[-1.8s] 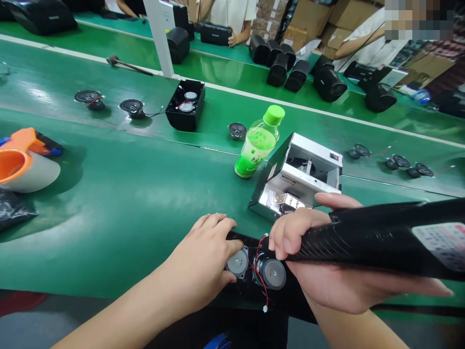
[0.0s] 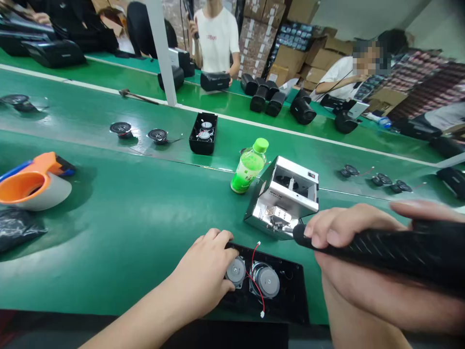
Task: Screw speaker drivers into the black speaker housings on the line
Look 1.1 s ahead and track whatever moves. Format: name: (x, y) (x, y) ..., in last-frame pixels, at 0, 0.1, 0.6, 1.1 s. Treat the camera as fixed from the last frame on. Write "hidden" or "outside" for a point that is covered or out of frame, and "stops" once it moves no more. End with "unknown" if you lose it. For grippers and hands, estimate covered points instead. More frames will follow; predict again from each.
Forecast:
black electric screwdriver: (392, 250) (399, 234) (362, 190) (333, 313)

